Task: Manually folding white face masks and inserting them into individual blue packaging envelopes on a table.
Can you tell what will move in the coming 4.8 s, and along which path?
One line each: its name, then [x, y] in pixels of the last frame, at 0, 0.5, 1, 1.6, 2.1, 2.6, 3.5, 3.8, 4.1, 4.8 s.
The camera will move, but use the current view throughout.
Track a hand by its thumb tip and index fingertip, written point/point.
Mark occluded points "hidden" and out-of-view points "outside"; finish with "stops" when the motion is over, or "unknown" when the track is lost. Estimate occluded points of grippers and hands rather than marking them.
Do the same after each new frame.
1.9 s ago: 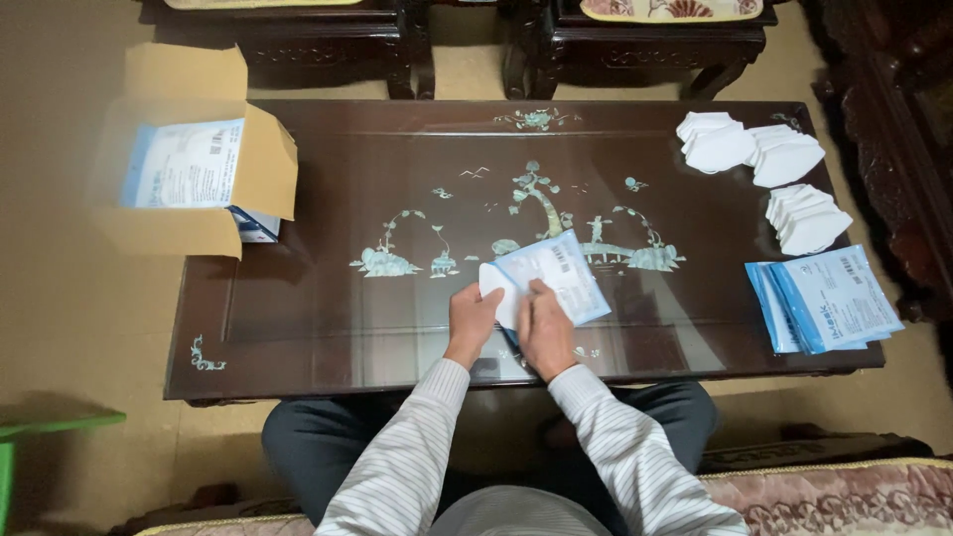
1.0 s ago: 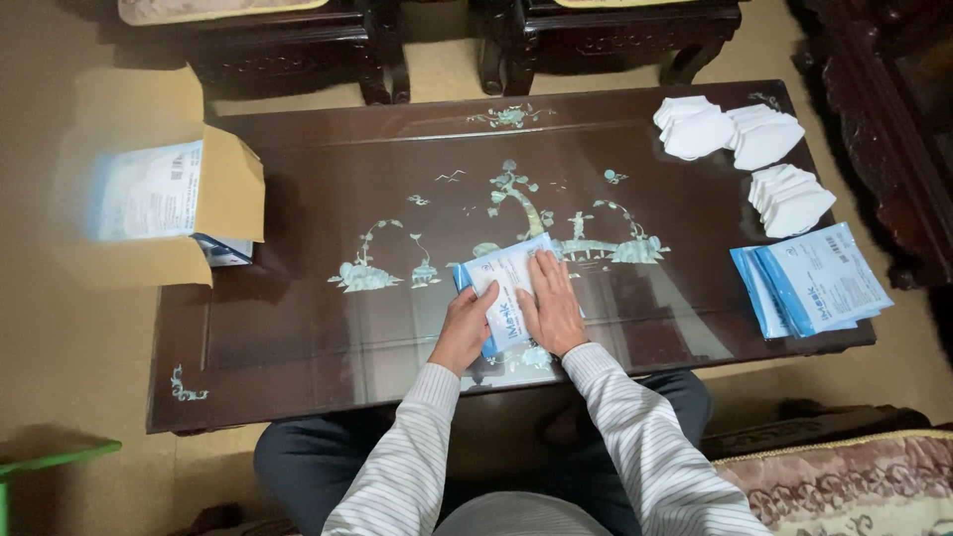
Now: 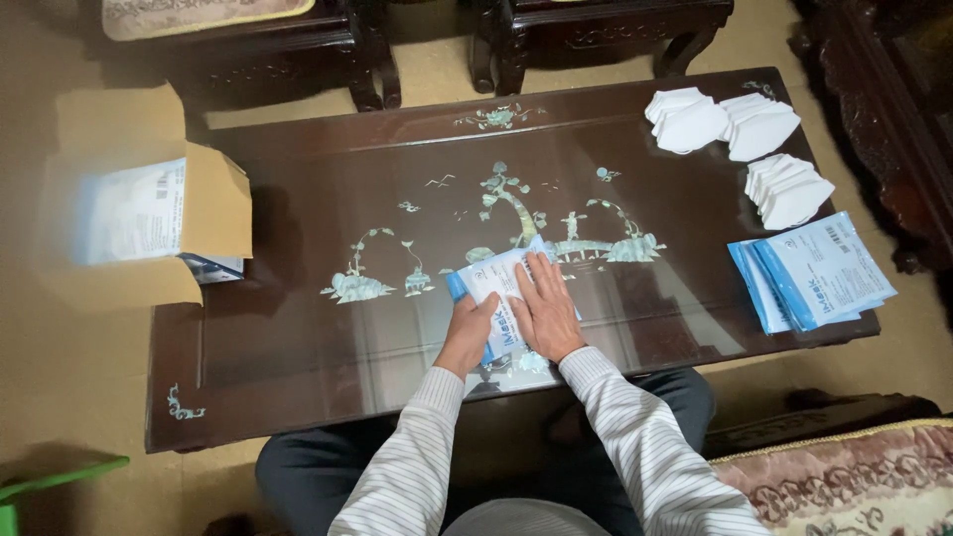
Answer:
blue mask envelope: [508, 298] [510, 295] [512, 289] [116, 185] [149, 200] [155, 206] [151, 213] [146, 224] [147, 200] [147, 200]
stack of white face masks: [788, 191] [788, 191] [788, 191] [788, 191] [788, 191] [788, 191] [788, 191] [788, 191] [788, 191] [765, 198]
left hand: [512, 286]/[492, 290] [513, 281]/[485, 288] [488, 292]/[466, 292] [22, 205]/[37, 222] [91, 214]/[44, 193] [149, 213]/[101, 215] [134, 198]/[98, 168] [183, 222]/[165, 195] [231, 251]/[222, 235] [394, 297]/[379, 279]
right hand: [511, 299]/[515, 266] [509, 299]/[510, 268] [502, 290]/[517, 262] [558, 290]/[580, 265] [565, 293]/[586, 263] [557, 292]/[579, 265] [555, 290]/[575, 264] [551, 289]/[572, 265] [551, 281]/[578, 258] [790, 207]/[797, 172]

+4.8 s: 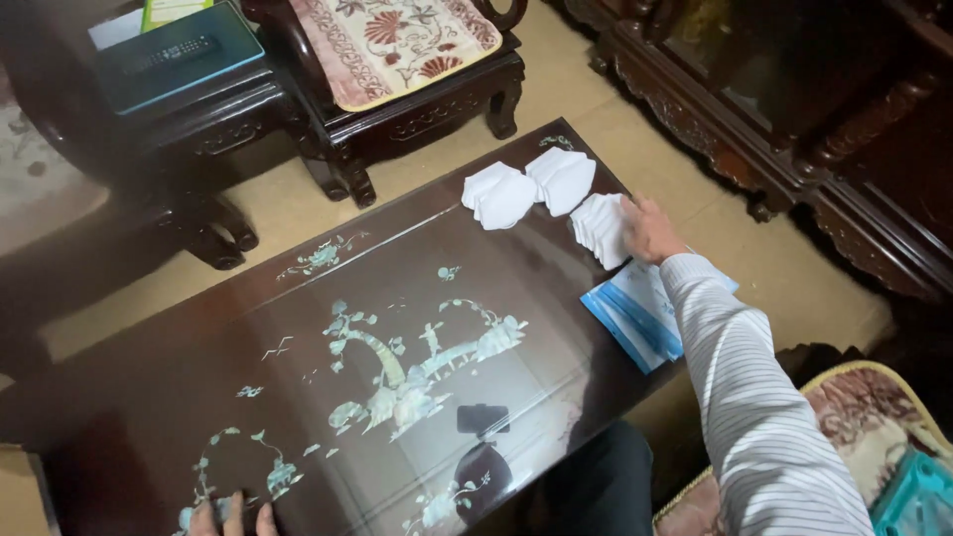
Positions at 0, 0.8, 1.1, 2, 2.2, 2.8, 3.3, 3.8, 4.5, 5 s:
stack of white face masks: [603, 229] [518, 305] [520, 325] [170, 523] outside outside outside stops
white face mask: hidden hidden hidden hidden hidden hidden outside [334, 467] [353, 442] [353, 452]
left hand: [266, 502]/[238, 492] [258, 510]/[232, 497] [258, 515]/[230, 503] outside outside outside outside [316, 488]/[308, 482] [349, 463]/[354, 455] [350, 479]/[349, 467]
right hand: [627, 230]/[619, 197] [513, 314]/[530, 256] [515, 333]/[531, 289] [400, 440]/[413, 399] [427, 439]/[445, 394] [427, 434]/[447, 391] [428, 436]/[446, 393] [353, 478]/[346, 457] [367, 454]/[373, 455] [378, 444]/[368, 457]

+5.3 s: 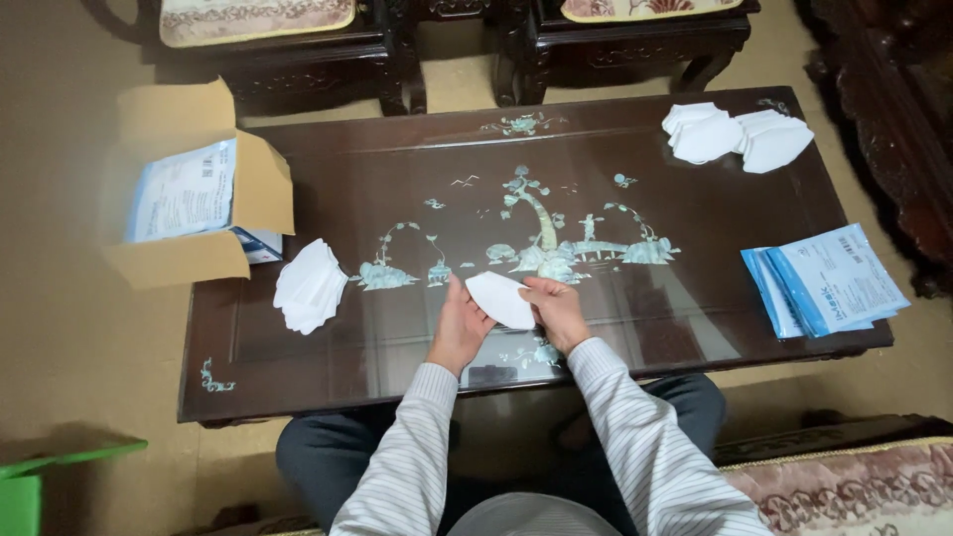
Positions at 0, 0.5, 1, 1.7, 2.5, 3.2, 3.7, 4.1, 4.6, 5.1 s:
blue mask envelope: [835, 278] [835, 278] [818, 274] [753, 230] [615, 254] [538, 302] [521, 296] [522, 297] [523, 296] [541, 291]
left hand: [453, 269]/[485, 273] [499, 289]/[488, 285] [501, 291]/[493, 286] [499, 290]/[487, 290] [494, 292]/[487, 291] [500, 301]/[496, 300] [528, 284]/[513, 288] [514, 296]/[503, 294] [509, 297]/[494, 295] [461, 295]/[451, 289]
right hand: [518, 290]/[526, 281] [764, 289]/[790, 279] [769, 308]/[780, 299] [746, 260]/[739, 270] [585, 281]/[592, 277] [509, 329]/[513, 329] [527, 298]/[537, 268] [523, 302]/[533, 268] [513, 305]/[518, 275] [521, 300]/[531, 272]

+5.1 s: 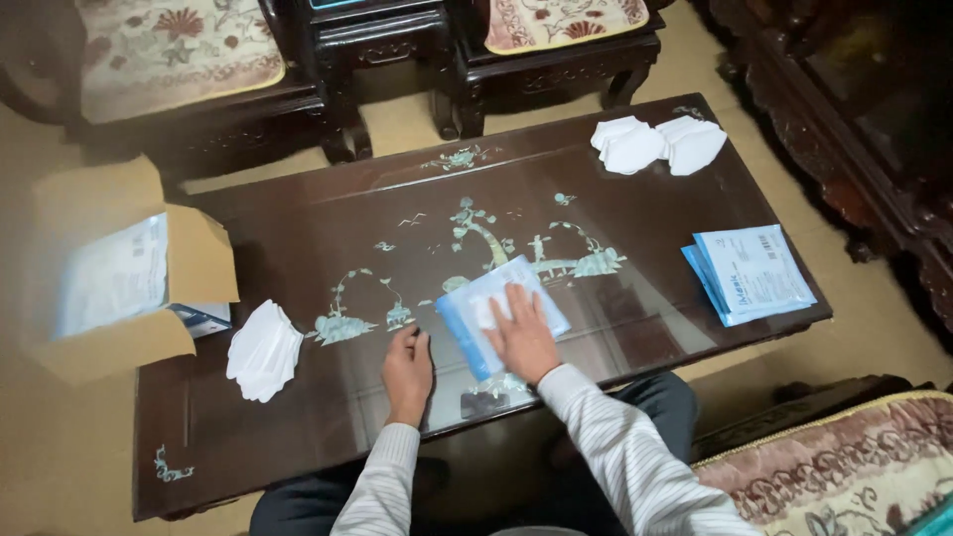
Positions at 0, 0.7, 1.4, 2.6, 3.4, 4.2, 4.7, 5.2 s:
blue mask envelope: [502, 317] [567, 281] [565, 281] [565, 281] [565, 281] [565, 281] [567, 280] [519, 297]
white face mask: hidden hidden [260, 338] [444, 308] [439, 302] [445, 329] [447, 329] [476, 335]
left hand: [424, 334]/[413, 329] [322, 338]/[317, 337] [258, 356]/[218, 350] [439, 315]/[436, 318] [444, 327]/[443, 327] [439, 317]/[435, 318] [441, 318]/[439, 316] [474, 328]/[472, 328]
right hand: [484, 329]/[490, 299] [550, 287]/[557, 264] [544, 290]/[555, 266] [453, 305]/[458, 314] [453, 317]/[452, 321] [480, 303]/[483, 295] [530, 295]/[540, 287] [503, 313]/[509, 315]

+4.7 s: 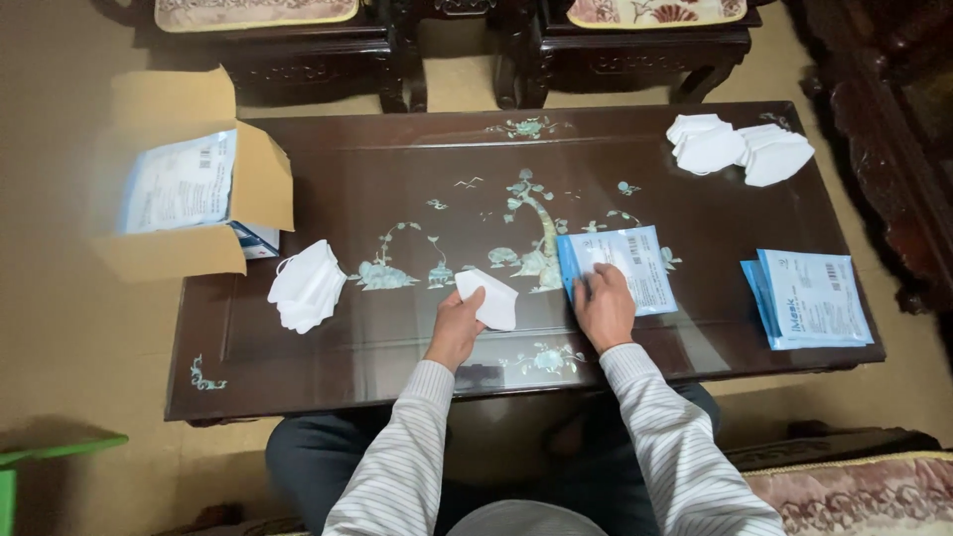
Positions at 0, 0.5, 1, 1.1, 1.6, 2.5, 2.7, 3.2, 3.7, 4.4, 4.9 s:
blue mask envelope: [616, 272] [565, 280] [534, 295] [535, 298] [535, 297] [536, 298] [533, 298] [575, 285] [649, 270] stops
white face mask: [488, 298] [514, 309] [490, 300] [492, 299] hidden hidden hidden hidden hidden hidden hidden
left hand: [486, 286]/[482, 284] [514, 302]/[510, 303] [488, 282]/[481, 292] [511, 276]/[495, 286] [519, 304]/[506, 304] [514, 300]/[503, 301] [477, 287]/[459, 290] [462, 296]/[459, 292] [416, 277]/[411, 271] [276, 283]/[267, 283] [280, 292]/[248, 275]
right hand: [576, 281]/[587, 275] [546, 294]/[550, 296] [536, 290]/[547, 264] [536, 293]/[546, 264] [532, 299]/[541, 267] [524, 304]/[530, 273] [512, 307]/[526, 274] [562, 292]/[570, 269] [636, 275]/[643, 256] stops

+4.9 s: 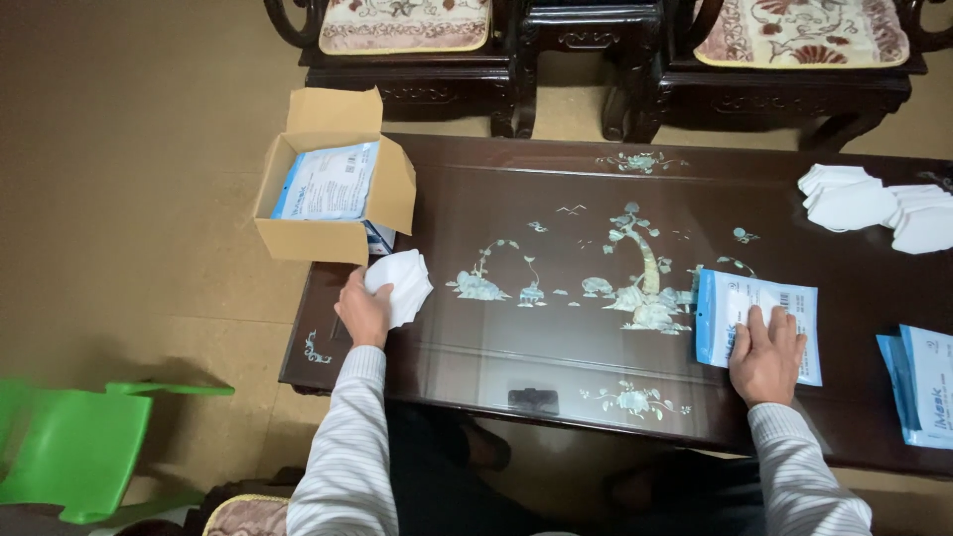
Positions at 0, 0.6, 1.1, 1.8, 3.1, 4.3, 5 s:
blue mask envelope: [758, 326] [758, 326] [758, 326] [758, 326] [754, 331] [632, 333] [626, 330]
white face mask: [395, 280] [579, 309] [582, 300] [580, 325] [574, 318] [600, 339] hidden
left hand: [388, 287]/[364, 269] [568, 310]/[560, 314] [577, 312]/[575, 316] [535, 291]/[569, 300] [586, 312]/[592, 307] [600, 301]/[612, 321] [608, 333]/[596, 335]
right hand: [743, 331]/[750, 313] [596, 311]/[592, 313] [591, 318]/[590, 319] [597, 321]/[606, 311] [710, 337]/[712, 352] [629, 334]/[644, 306] [619, 338]/[634, 307]

